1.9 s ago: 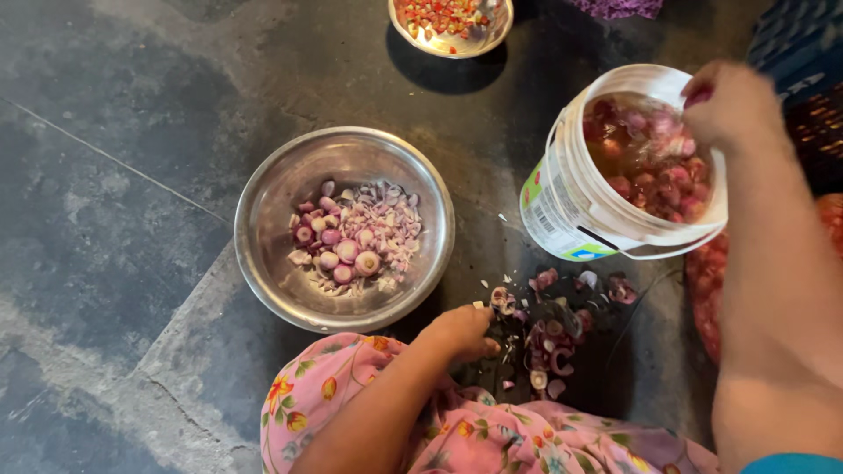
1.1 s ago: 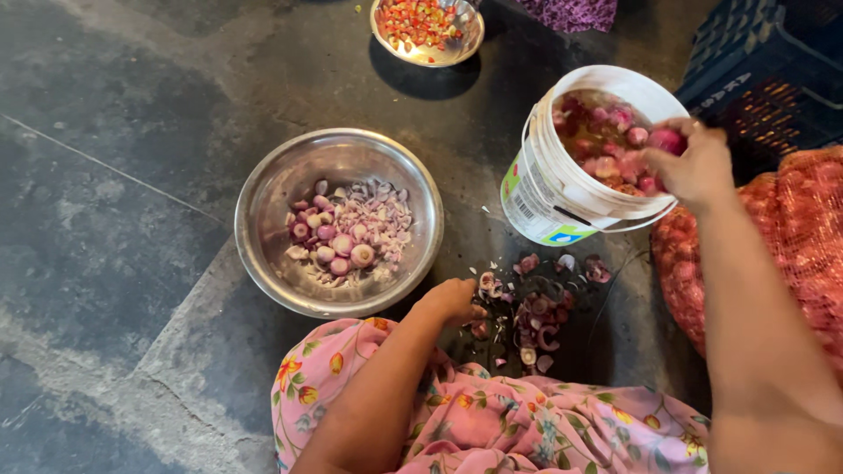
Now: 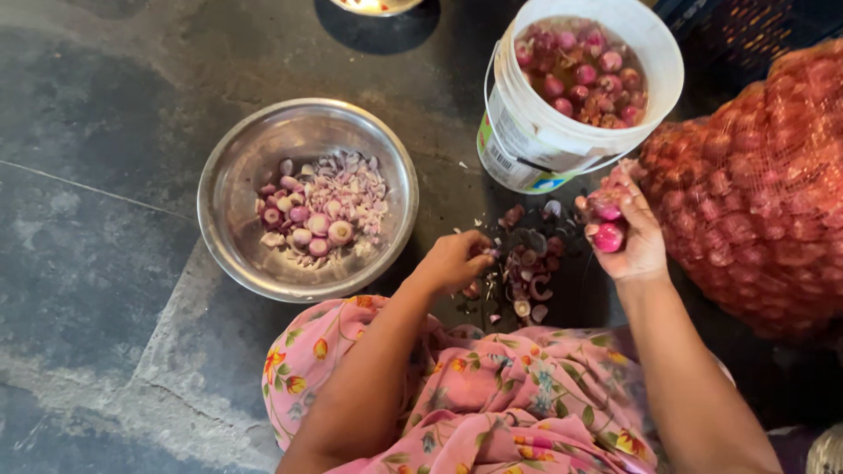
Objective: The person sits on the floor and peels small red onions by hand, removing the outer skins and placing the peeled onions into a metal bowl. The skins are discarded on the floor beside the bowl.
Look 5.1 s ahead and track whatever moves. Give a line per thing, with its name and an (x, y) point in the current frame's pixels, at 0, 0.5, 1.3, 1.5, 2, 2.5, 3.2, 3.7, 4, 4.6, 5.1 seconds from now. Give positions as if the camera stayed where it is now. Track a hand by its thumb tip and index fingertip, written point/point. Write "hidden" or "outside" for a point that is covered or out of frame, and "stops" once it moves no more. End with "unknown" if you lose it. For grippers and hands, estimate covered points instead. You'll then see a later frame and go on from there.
larger red onion: (607, 237) (449, 220) (451, 222) (454, 235) (471, 258) (490, 268) (499, 276) (492, 268) (492, 264) (480, 270) (485, 281)
smaller red onion: (606, 205) hidden hidden hidden (454, 263) (465, 276) (475, 280) (469, 276) (469, 270) hidden hidden
left hand: (487, 263)/(484, 251) (456, 226)/(460, 203) (465, 246)/(445, 204) (468, 258)/(450, 214) (473, 283)/(471, 240) (490, 289)/(488, 252) (502, 296)/(499, 260) (493, 286)/(489, 251) (493, 283)/(493, 247) (489, 285)/(485, 256) (487, 294)/(474, 267)
right hand: (623, 189)/(618, 166) (441, 233)/(442, 209) (535, 142)/(549, 149) (615, 78)/(609, 78) (528, 254)/(526, 238) (502, 279)/(503, 262) (510, 285)/(509, 262) (504, 277)/(505, 255) (502, 271)/(500, 250) (492, 275)/(499, 264) (500, 319)/(512, 316)

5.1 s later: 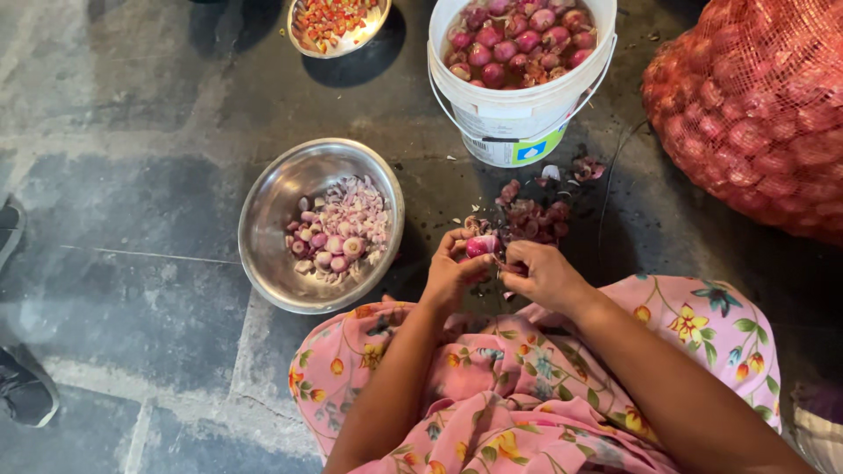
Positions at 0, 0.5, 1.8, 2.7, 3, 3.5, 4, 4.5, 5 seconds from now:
larger red onion: (482, 246) (487, 236) (492, 229) (488, 230) (482, 249) (477, 254) (510, 262) (512, 262) (511, 269)
left hand: (488, 258)/(472, 236) (487, 248)/(473, 236) (496, 249)/(482, 214) (492, 223)/(490, 207) (486, 248)/(477, 233) (470, 257)/(474, 237) (504, 273)/(499, 247) (497, 269)/(496, 260) (499, 270)/(489, 265)
right hand: (504, 278)/(516, 272) (500, 246)/(498, 237) (506, 224)/(502, 218) (494, 247)/(498, 228) (497, 263)/(500, 246) (511, 268)/(508, 259) (512, 283)/(509, 249) (511, 279)/(516, 248) (509, 286)/(510, 254)

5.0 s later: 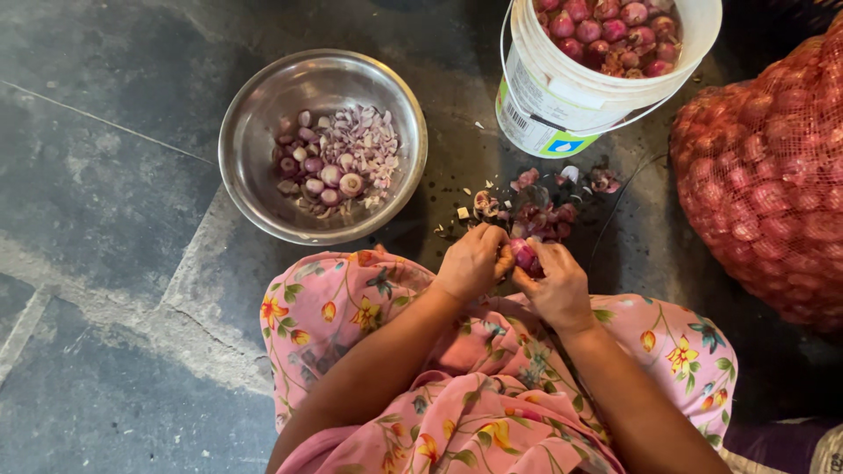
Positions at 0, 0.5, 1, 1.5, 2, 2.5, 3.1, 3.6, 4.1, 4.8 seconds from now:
larger red onion: (524, 254) (528, 253) (520, 255) (526, 251) (523, 252) (547, 244) (539, 254) (526, 247) stops
left hand: (511, 252)/(504, 244) (514, 258)/(515, 236) (512, 255)/(507, 242) (506, 239)/(505, 238) (495, 237)/(488, 233) (510, 258)/(496, 253) (459, 199)/(450, 194) (521, 263)/(518, 231) (512, 253)/(511, 244) (481, 223)/(479, 217)
right hand: (516, 270)/(529, 239) (525, 270)/(531, 236) (517, 275)/(521, 242) (522, 267)/(528, 237) (520, 270)/(524, 238) (550, 254)/(553, 230) (553, 245)/(540, 243) (539, 243)/(531, 239) (533, 245)/(535, 242) (532, 251)/(525, 226)

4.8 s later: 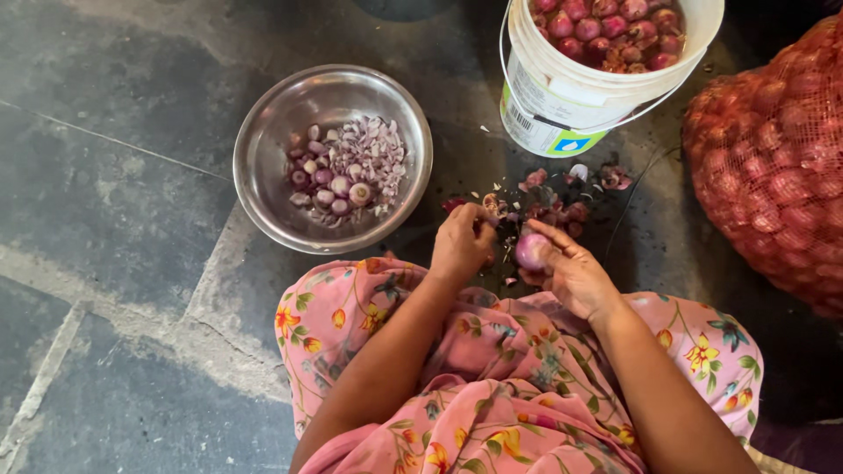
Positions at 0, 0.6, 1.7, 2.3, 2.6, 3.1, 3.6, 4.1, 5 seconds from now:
larger red onion: (532, 250) (533, 247) (527, 254) (540, 243) (542, 268) (369, 136) stops
smaller red onion: hidden hidden hidden hidden hidden (495, 228) (511, 219) (512, 220) (502, 218)
left hand: (488, 225)/(487, 219) (533, 257)/(523, 230) (525, 265)/(526, 240) (517, 243)/(512, 236) (494, 218)/(470, 205) (505, 229)/(504, 216) (507, 231)/(511, 208) (514, 235)/(515, 206) (504, 231)/(503, 206)
right hand: (541, 251)/(533, 226) (533, 264)/(539, 232) (530, 267)/(528, 239) (542, 254)/(543, 230) (545, 262)/(541, 253) (480, 185)/(473, 175) (521, 237)/(527, 217) (526, 232)/(526, 211) (512, 224)/(515, 207)

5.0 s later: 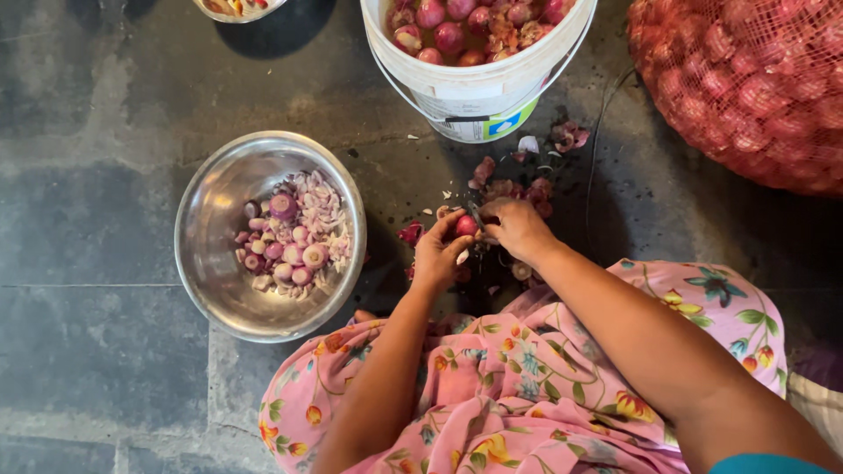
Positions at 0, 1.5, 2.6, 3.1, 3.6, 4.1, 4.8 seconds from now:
smaller red onion: (465, 226) (479, 225) (471, 223) (482, 247) (500, 287) stops
left hand: (473, 238)/(464, 211) (483, 239)/(474, 207) (475, 223)/(472, 204) (480, 251)/(478, 226) (478, 300)/(479, 288) (483, 303)/(479, 294) (484, 290)/(475, 282)
right hand: (476, 232)/(472, 212) (496, 225)/(488, 216) (481, 218)/(477, 213) (502, 249)/(496, 221) (505, 303)/(491, 265) (508, 301)/(498, 270) (502, 304)/(491, 272)

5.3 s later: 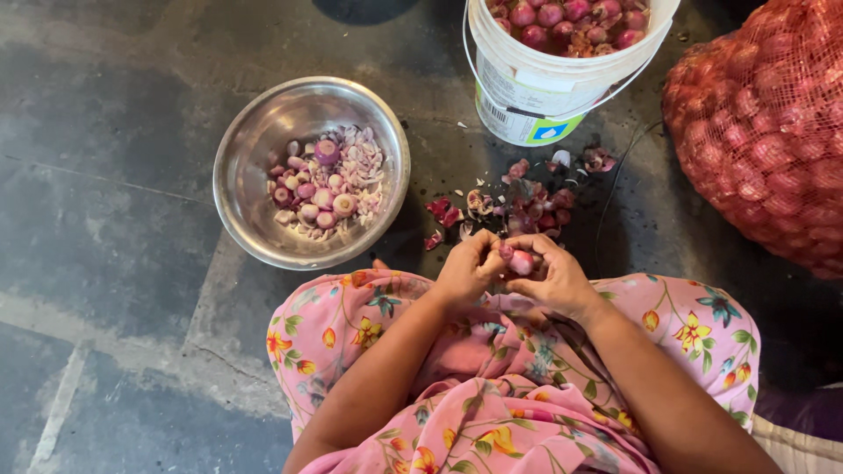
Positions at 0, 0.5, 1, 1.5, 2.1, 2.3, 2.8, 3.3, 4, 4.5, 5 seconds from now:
smaller red onion: (522, 262) (536, 245) (556, 225) (559, 232) (536, 242) (530, 239) (523, 247) (521, 250) (525, 253) (529, 247) (556, 226)
left hand: (506, 251)/(500, 255) (489, 236)/(493, 236) (472, 223)/(476, 223) (454, 206)/(459, 209) (481, 231)/(489, 219) (503, 250)/(509, 234) (508, 247)/(506, 237) (511, 251)/(504, 241) (504, 243)/(501, 247) (501, 240)/(500, 241) (478, 227)/(478, 227)
right hand: (510, 284)/(507, 250) (527, 261)/(532, 232) (565, 238)/(561, 214) (578, 235)/(546, 224) (558, 235)/(528, 221) (545, 242)/(520, 227) (541, 251)/(514, 237) (533, 257)/(513, 238) (532, 269)/(512, 238) (523, 268)/(517, 230) (566, 238)/(555, 212)

